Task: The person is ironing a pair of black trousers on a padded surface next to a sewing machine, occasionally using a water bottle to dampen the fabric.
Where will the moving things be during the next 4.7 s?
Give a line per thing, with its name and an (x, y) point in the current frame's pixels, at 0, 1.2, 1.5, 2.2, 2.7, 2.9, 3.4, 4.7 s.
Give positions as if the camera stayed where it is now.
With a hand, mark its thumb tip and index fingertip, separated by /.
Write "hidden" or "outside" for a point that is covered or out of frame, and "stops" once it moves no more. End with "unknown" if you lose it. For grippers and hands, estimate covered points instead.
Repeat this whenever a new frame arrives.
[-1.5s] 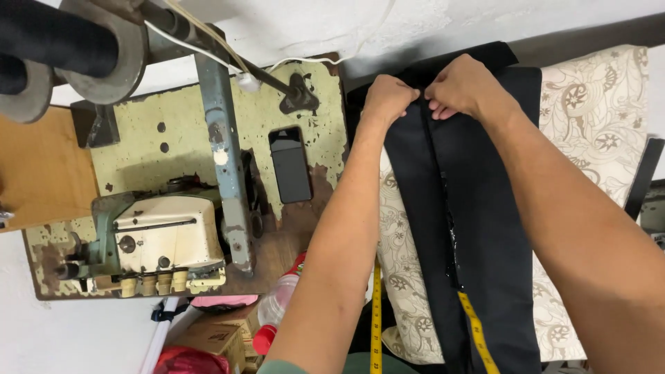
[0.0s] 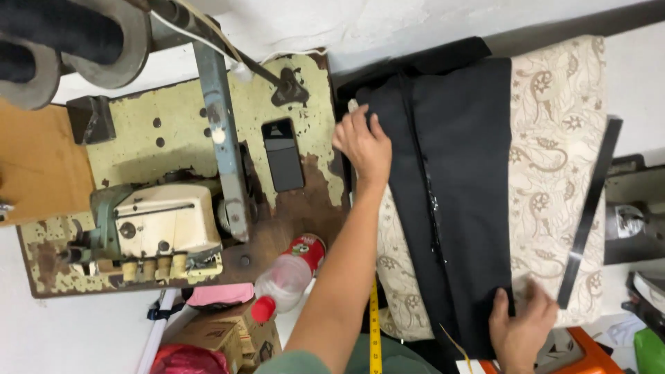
black trousers: (452, 192) (457, 243) (452, 241) (440, 201) (443, 216) (443, 224) (444, 225) (447, 182)
plastic water bottle with red cap and label: (289, 276) (289, 276) (289, 276) (368, 336) outside outside outside (450, 266)
left hand: (373, 115)/(368, 106) (439, 344)/(442, 340) (437, 346)/(445, 338) (437, 340)/(441, 319) (432, 325)/(440, 319) (436, 328)/(441, 324) (437, 328)/(443, 325) (431, 349)/(445, 339)
right hand: (499, 290)/(530, 278) (502, 339)/(489, 325) (503, 342)/(493, 324) outside/(378, 326) outside outside outside (430, 273)/(461, 248)

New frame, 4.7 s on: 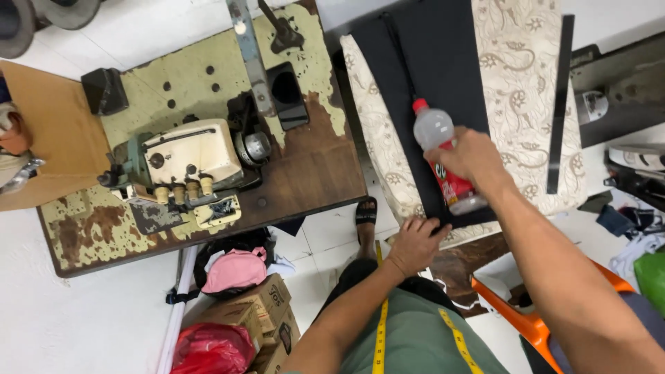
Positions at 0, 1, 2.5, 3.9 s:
black trousers: (431, 83) (423, 109) (437, 127) (426, 119)
plastic water bottle with red cap and label: (445, 156) (520, 294) (308, 188) (308, 188)
left hand: (439, 239)/(450, 228) (436, 243)/(449, 228) (452, 230)/(452, 222) (445, 236)/(452, 223)
right hand: (427, 157)/(451, 138) (501, 295)/(532, 273) (456, 250)/(460, 222) (479, 250)/(475, 234)

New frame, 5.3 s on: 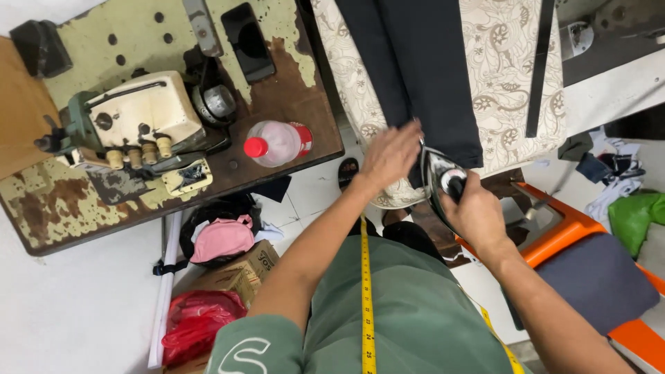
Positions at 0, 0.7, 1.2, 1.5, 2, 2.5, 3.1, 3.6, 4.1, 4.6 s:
black trousers: (416, 62) (416, 62) (416, 62) (416, 62) (416, 62) (416, 62) (416, 62) (416, 62) (415, 8) outside
plastic water bottle with red cap and label: (279, 143) (279, 143) (246, 110) (233, 95) stops
black and chrome clothes iron: (447, 185) (437, 160) (437, 162) (437, 156) (423, 121) (412, 65) (438, 165) (413, 93) (393, 19) (388, 6)
left hand: (419, 147)/(423, 131) (349, 163)/(330, 158) (284, 119)/(245, 118) (297, 134)/(258, 138) (397, 23)/outside (375, 5)/outside outside outside outside outside
right hand: (444, 196)/(467, 180) (431, 164)/(458, 149) (425, 161)/(453, 149) (425, 160)/(452, 145) (413, 120)/(440, 109) (398, 64)/(426, 58) (430, 176)/(452, 160) (403, 96)/(430, 84) (378, 10)/(408, 11) outside

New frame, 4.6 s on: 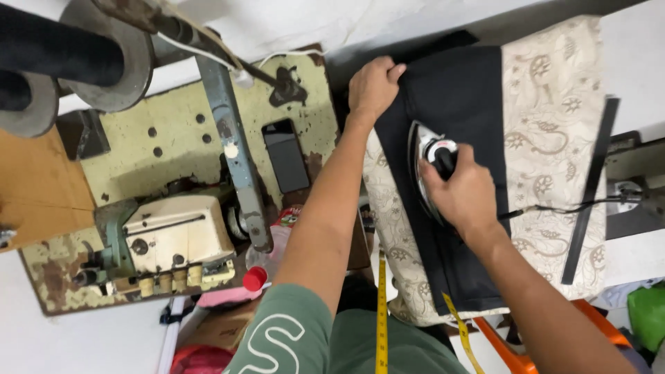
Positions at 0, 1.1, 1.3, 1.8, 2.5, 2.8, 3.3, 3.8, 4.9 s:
black trousers: (452, 125) (437, 162) (437, 170) (435, 172) (433, 173) (431, 173) (430, 172) (439, 169) (457, 180)
black and chrome clothes iron: (434, 164) (449, 240) (465, 308) (469, 304) (469, 305) (469, 305) (469, 304) (460, 269) (462, 199)
left hand: (402, 65)/(387, 83) (378, 73)/(383, 65) (378, 74)/(381, 73) (387, 68)/(388, 73) (389, 69)/(385, 74) (388, 69)/(384, 75) (383, 70)/(385, 76) (392, 68)/(385, 76) (569, 129)/(591, 141)
right hand: (423, 162)/(454, 161) (437, 251)/(463, 237) (451, 316)/(480, 301) (451, 313)/(479, 301) (450, 314)/(479, 302) (449, 315)/(479, 302) (451, 312)/(480, 301) (444, 275)/(474, 264) (421, 187)/(430, 186)

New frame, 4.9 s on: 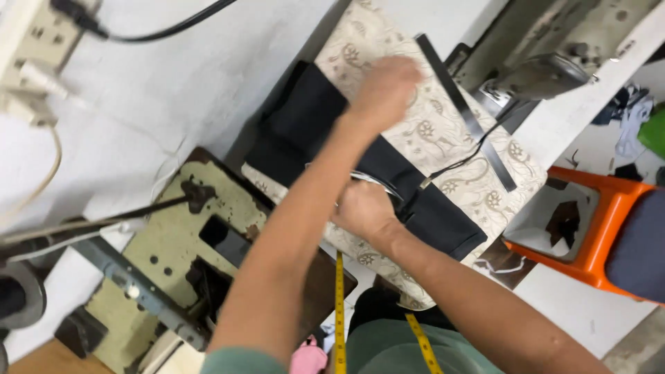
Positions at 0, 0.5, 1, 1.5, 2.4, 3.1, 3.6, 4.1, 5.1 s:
black and chrome clothes iron: (372, 187) (383, 195) (327, 182) (463, 277) (576, 119) (594, 134) stops
long dark metal ruler: (465, 112) (439, 92) (396, 156) (355, 217) (389, 233) (364, 222) (351, 191) (351, 191) (464, 162)
left hand: (397, 87)/(419, 83) (416, 74)/(432, 70) (287, 139)/(284, 150) (369, 227)/(361, 226) (406, 242)/(387, 226) (388, 234)/(379, 221) (374, 157)/(352, 141) (383, 157)/(350, 137) (408, 279)/(398, 269)
right hand: (331, 202)/(341, 195) (343, 205)/(350, 210) (313, 192)/(338, 175) (461, 293)/(478, 263) (603, 137)/(621, 142) (419, 260)/(406, 252) (393, 256)/(385, 238) (387, 255)/(379, 237) (498, 232)/(500, 211)

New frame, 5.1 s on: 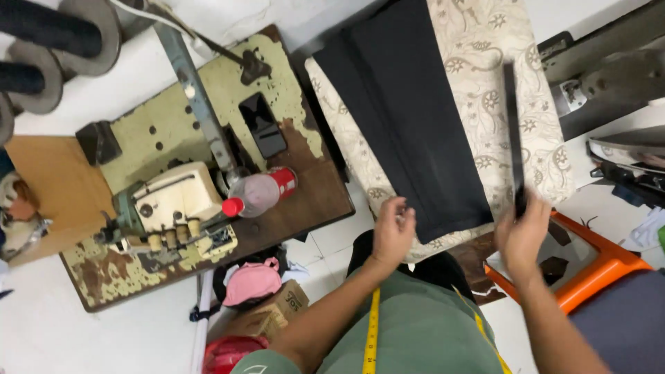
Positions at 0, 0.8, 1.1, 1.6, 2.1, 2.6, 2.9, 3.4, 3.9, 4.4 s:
black trousers: (405, 119) (429, 133) (430, 127) (426, 99) (422, 97) (423, 106) stops
black and chrome clothes iron: (629, 166) (629, 166) (629, 166) (629, 166) (629, 166) (629, 166) (647, 162) (460, 203) (436, 163) (436, 167)
long dark metal ruler: (514, 137) (523, 78) stops
left hand: (413, 211)/(408, 201) (476, 292)/(465, 297) (457, 275)/(455, 275) (382, 92)/(368, 75) (368, 92)/(349, 74) (368, 96)/(354, 77) (367, 96)/(352, 76) (370, 93)/(355, 73) (343, 38)/(338, 1) (342, 50)/(335, 37)
right hand: (513, 207)/(526, 189) (533, 279)/(541, 280) (531, 280)/(535, 274) (462, 32)/(481, 27) (471, 12)/(484, 19) (607, 227)/outside outside/(656, 199) (458, 215)/(476, 189) (431, 174)/(452, 150) (429, 176)/(448, 155)

